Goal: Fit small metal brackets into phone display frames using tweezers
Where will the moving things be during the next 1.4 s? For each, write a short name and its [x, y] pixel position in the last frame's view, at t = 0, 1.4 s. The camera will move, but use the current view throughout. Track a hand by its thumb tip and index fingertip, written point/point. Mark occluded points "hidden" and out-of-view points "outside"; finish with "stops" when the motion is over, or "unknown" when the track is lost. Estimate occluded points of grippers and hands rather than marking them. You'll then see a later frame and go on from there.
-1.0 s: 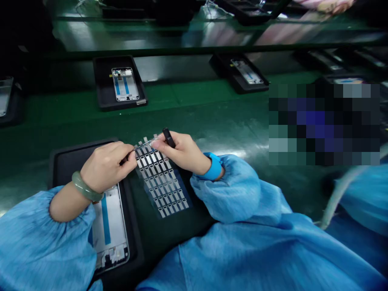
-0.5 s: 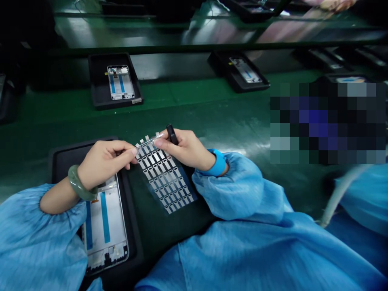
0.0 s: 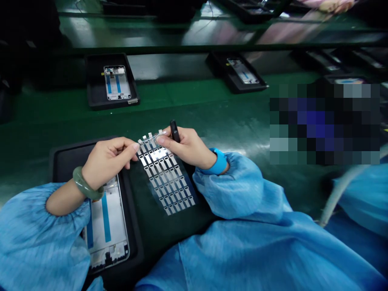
black tweezers: [175, 132] [178, 140]
left hand: [138, 145]/[138, 154] [142, 148]/[133, 160]
right hand: [156, 140]/[160, 143] [159, 151]/[159, 150]

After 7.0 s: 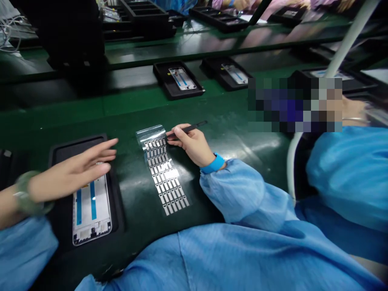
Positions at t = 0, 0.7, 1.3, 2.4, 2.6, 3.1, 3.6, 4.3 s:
clear sheet of metal brackets: [165, 174] [151, 155] stops
black tweezers: [188, 129] [175, 127] [168, 129] [158, 124] [140, 132] [89, 152] [89, 153] [97, 143]
black tray with phone frame: [87, 194] [87, 194] [87, 194] [91, 193] [91, 193] [96, 200] stops
small metal bracket: hidden hidden hidden [143, 132] [124, 147] [79, 176] [83, 185] [87, 165]
left hand: [122, 163]/[125, 141] [144, 160]/[147, 144] [147, 163]/[154, 151] unknown
right hand: [176, 129]/[174, 130] [159, 131]/[165, 132] [153, 133]/[159, 134] [152, 121]/[153, 122] [127, 132]/[133, 133] [69, 161]/[82, 156] [74, 164]/[84, 158] [80, 151]/[92, 148]

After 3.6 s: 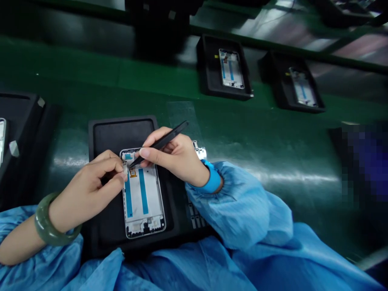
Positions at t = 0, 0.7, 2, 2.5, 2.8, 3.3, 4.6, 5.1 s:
black tweezers: [159, 144] [160, 129] [158, 136] [159, 135] [158, 135] [156, 138] [163, 128] [166, 127]
small metal bracket: [125, 171] [132, 147] [132, 155] [132, 156] [132, 156] stops
left hand: [125, 172]/[123, 183] [125, 173]/[126, 160] [125, 174]/[130, 160] [124, 174]/[128, 160] [124, 173]/[131, 159] [122, 171]/[132, 157] stops
right hand: [140, 153]/[147, 147] [139, 134]/[147, 132] [135, 146]/[141, 142] [135, 145]/[142, 142] [135, 145]/[141, 142] [135, 145]/[142, 143] [141, 133]/[144, 130] [143, 133]/[145, 130]

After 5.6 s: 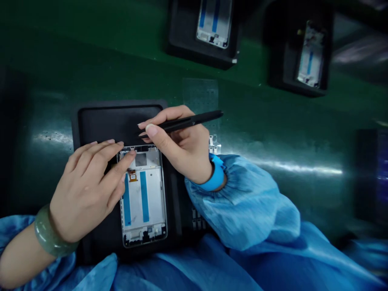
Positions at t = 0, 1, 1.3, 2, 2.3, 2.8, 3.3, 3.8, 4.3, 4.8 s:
black tweezers: [181, 124] [174, 133] [171, 134] [168, 138] [166, 139] [165, 143] [162, 152] [162, 139] [160, 142] [160, 142]
right hand: [147, 133]/[150, 127] [142, 140]/[145, 135] [142, 139]/[143, 138] [139, 141]/[141, 140] [137, 142]/[138, 140] [134, 146]/[136, 144] [133, 151]/[133, 150] [135, 142]/[135, 142] [133, 144]/[133, 144] [131, 144]/[133, 144]

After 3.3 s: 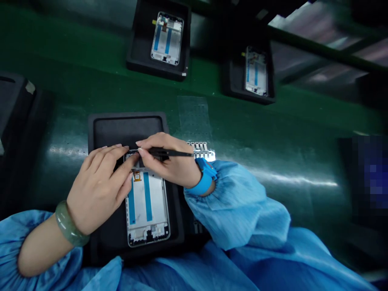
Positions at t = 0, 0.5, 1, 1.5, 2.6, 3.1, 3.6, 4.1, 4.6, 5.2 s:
black tweezers: [165, 153] [165, 142] [163, 144] [163, 144] [155, 158] [173, 142] [165, 145] [165, 146] [166, 144] [168, 144]
right hand: [140, 152]/[141, 151] [142, 144]/[142, 144] [140, 146]/[141, 146] [139, 147]/[140, 146] [138, 150]/[134, 152] [146, 146]/[148, 141] [138, 150]/[141, 145] [138, 151]/[140, 145] [140, 148]/[141, 145] [142, 147]/[142, 145]

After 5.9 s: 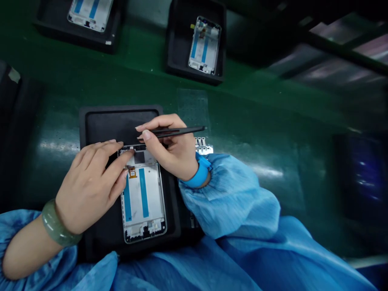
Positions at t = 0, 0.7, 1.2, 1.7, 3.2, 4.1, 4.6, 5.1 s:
black tweezers: [172, 133] [170, 133] [167, 138] [176, 134] [308, 68] [175, 68] [155, 195] [252, 141]
black tray with phone frame: [127, 182] [127, 182] [127, 182] [127, 182] [269, 46] [335, 9] stops
black tray with phone frame: [81, 17] [81, 17] [81, 17] [81, 17] outside outside outside hidden
black tray with phone frame: [196, 40] [196, 40] [196, 40] [196, 40] [196, 40] [169, 3] [122, 130] [120, 194]
left hand: [124, 171]/[132, 152] [125, 171]/[132, 152] [125, 171]/[131, 152] [123, 170]/[132, 154] [45, 28]/[23, 7] outside unknown
right hand: [144, 135]/[145, 129] [141, 136]/[143, 133] [140, 139]/[139, 137] [151, 131]/[149, 128] [301, 78]/[296, 86] [177, 69]/[175, 64] [151, 189]/[153, 177] [280, 120]/[232, 131]

